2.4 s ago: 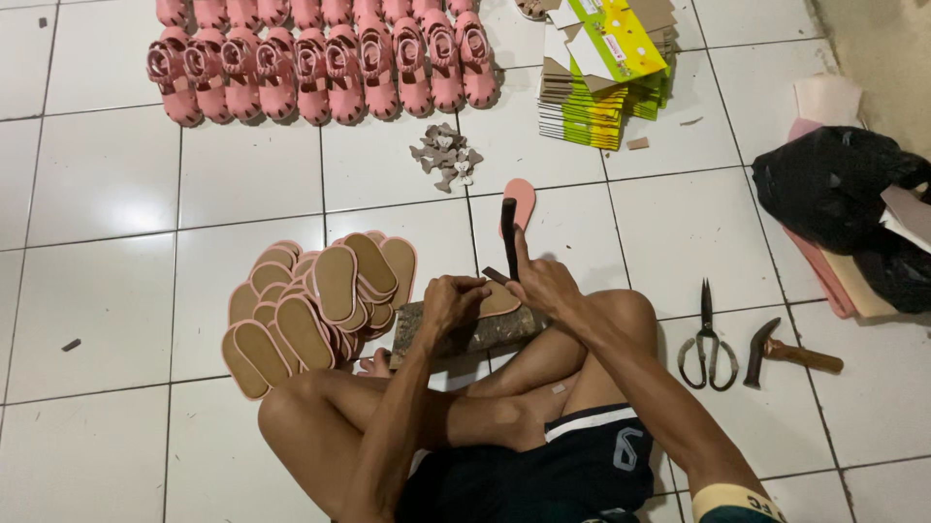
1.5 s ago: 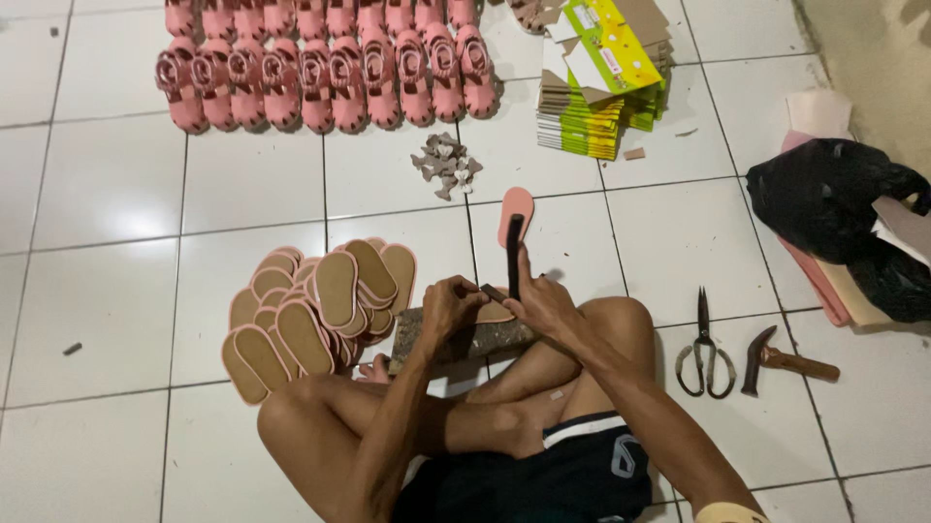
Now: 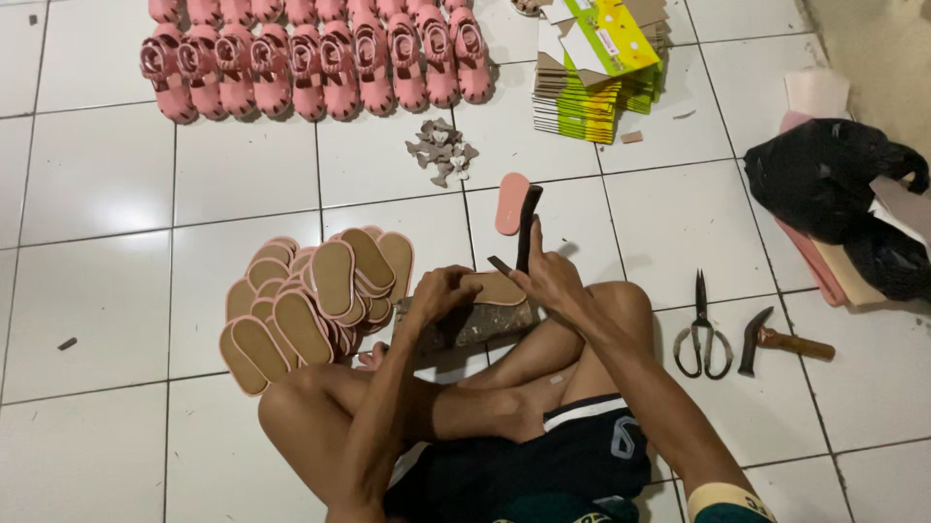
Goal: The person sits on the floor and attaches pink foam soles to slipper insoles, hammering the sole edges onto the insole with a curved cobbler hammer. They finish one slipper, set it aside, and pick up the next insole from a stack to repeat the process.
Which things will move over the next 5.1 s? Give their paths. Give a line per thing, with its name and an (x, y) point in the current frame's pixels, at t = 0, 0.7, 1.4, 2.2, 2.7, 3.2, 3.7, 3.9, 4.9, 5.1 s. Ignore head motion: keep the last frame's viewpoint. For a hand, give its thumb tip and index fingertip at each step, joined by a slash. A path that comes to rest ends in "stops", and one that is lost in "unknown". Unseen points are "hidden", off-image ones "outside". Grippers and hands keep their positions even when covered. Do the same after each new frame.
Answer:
tan insole with pink edge: (493, 289) (496, 293) (493, 295) (495, 297) (499, 299) (504, 300) stops
right hand: (511, 276)/(538, 216) (510, 280)/(538, 221) (500, 281)/(525, 223) (503, 291)/(531, 233) (501, 287)/(525, 230) (501, 279)/(524, 219) (509, 279)/(545, 227) (500, 279)/(526, 221) (502, 286)/(519, 222) (501, 276)/(519, 214)

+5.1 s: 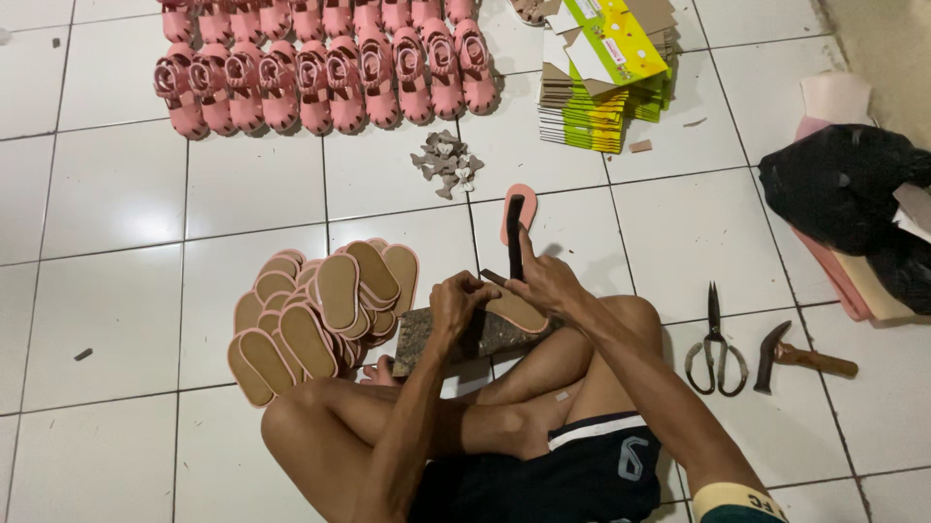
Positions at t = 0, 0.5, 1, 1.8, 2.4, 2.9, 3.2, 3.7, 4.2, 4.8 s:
curved black cobbler hammer tool: (515, 254) (523, 261) (543, 267) (522, 260) (532, 256) (533, 257) (517, 257) (535, 252) (528, 260) (530, 261)
left hand: (496, 289)/(482, 290) (492, 290)/(471, 275) (489, 289)/(485, 282) (503, 296)/(486, 281) (505, 292)/(494, 278) (504, 293)/(485, 271) (503, 291)/(491, 285) stops
right hand: (508, 287)/(526, 224) (510, 293)/(536, 235) (527, 291)/(569, 249) (512, 288)/(537, 231) (521, 285)/(548, 228) (520, 289)/(545, 230) (513, 290)/(529, 228) (525, 279)/(550, 219) (522, 291)/(540, 229) (525, 290)/(543, 228)

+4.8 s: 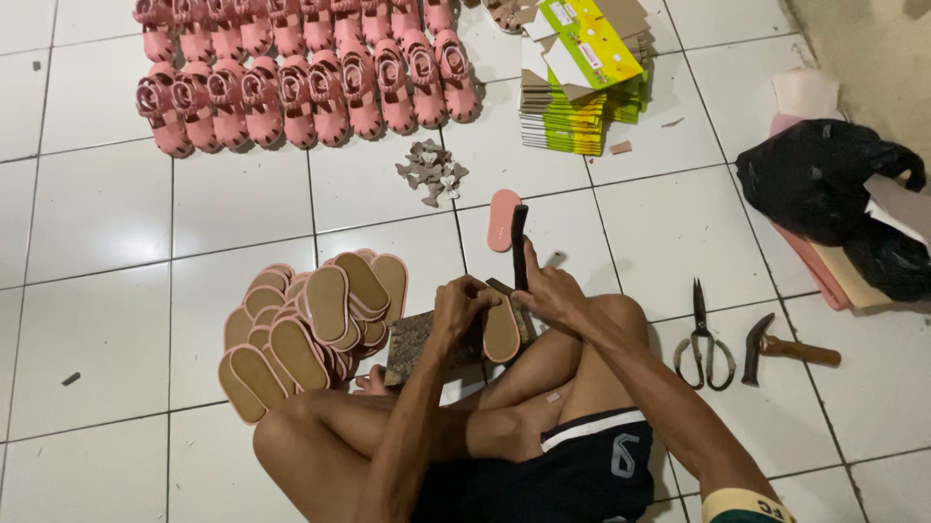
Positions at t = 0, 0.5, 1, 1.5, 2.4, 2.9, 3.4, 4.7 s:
curved black cobbler hammer tool: (519, 264) (510, 264) (516, 264) (553, 264) (546, 262) (543, 266) (515, 259) (523, 263)
left hand: (498, 299)/(480, 285) (499, 297)/(481, 291) (504, 294)/(486, 288) (460, 302)/(437, 285) (233, 418)/(233, 422) (496, 286)/(484, 286) stops
right hand: (515, 294)/(531, 232) (511, 296)/(517, 232) (517, 294)/(524, 233) (530, 287)/(557, 252) (523, 286)/(561, 251) (522, 292)/(556, 254) (508, 287)/(524, 240) (515, 291)/(532, 242)

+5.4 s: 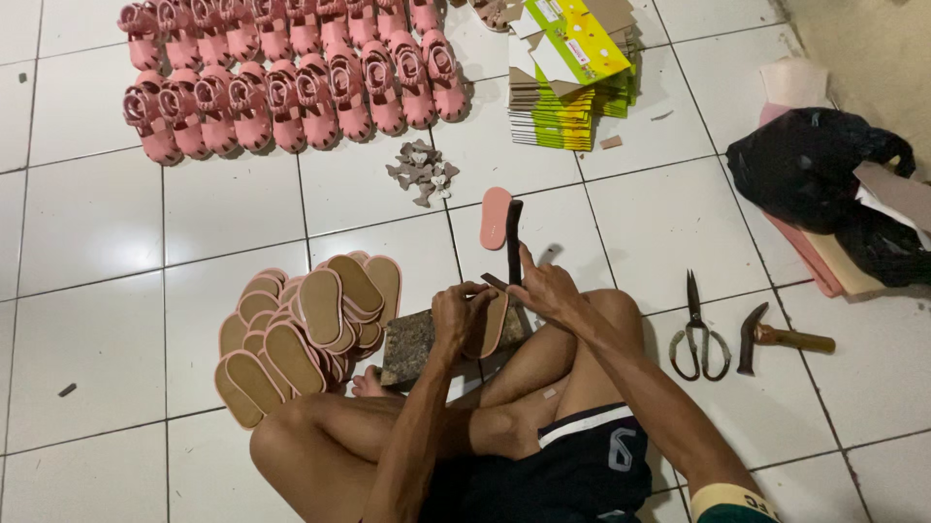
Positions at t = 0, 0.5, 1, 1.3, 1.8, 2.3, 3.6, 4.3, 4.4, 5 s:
curved black cobbler hammer tool: (514, 260) (516, 257) (522, 259) (512, 252) (513, 264) (507, 254) (510, 253) (500, 265) (503, 280) (511, 287)
left hand: (494, 292)/(484, 287) (495, 291)/(485, 290) (491, 290)/(476, 270) (494, 293)/(484, 285) (491, 295)/(478, 286) (494, 295)/(484, 285) (497, 298)/(482, 284) (487, 310)/(471, 289) (486, 309)/(471, 287) (483, 320)/(453, 302)
right hand: (508, 291)/(522, 240) (510, 286)/(518, 229) (517, 288)/(528, 238) (506, 281)/(519, 228) (509, 296)/(522, 244) (506, 283)/(505, 228) (508, 284)/(512, 231) (502, 296)/(507, 242) (504, 311)/(510, 261) (508, 322)/(522, 273)

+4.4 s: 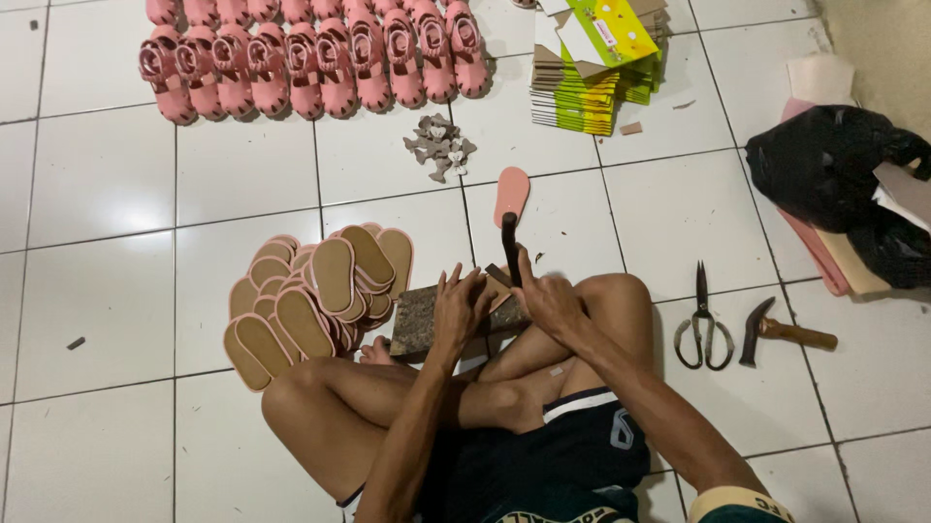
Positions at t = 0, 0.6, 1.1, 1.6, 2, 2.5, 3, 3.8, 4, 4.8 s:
curved black cobbler hammer tool: (512, 261) (519, 268) (519, 279) (511, 277) (504, 278) (544, 257) (517, 280) (517, 252) (509, 269) (519, 257)
left hand: (493, 289)/(479, 267) (489, 300)/(460, 281) (490, 299)/(470, 283) (490, 295)/(475, 284) (488, 296)/(471, 288) (489, 303)/(462, 285) (485, 300)/(472, 279) (485, 292)/(473, 272) (489, 301)/(470, 268) (463, 309)/(477, 298)
right hand: (511, 292)/(521, 243) (514, 303)/(532, 255) (512, 296)/(527, 287) (505, 298)/(522, 302) (505, 300)/(517, 297) (527, 285)/(538, 284) (514, 293)/(529, 286) stops

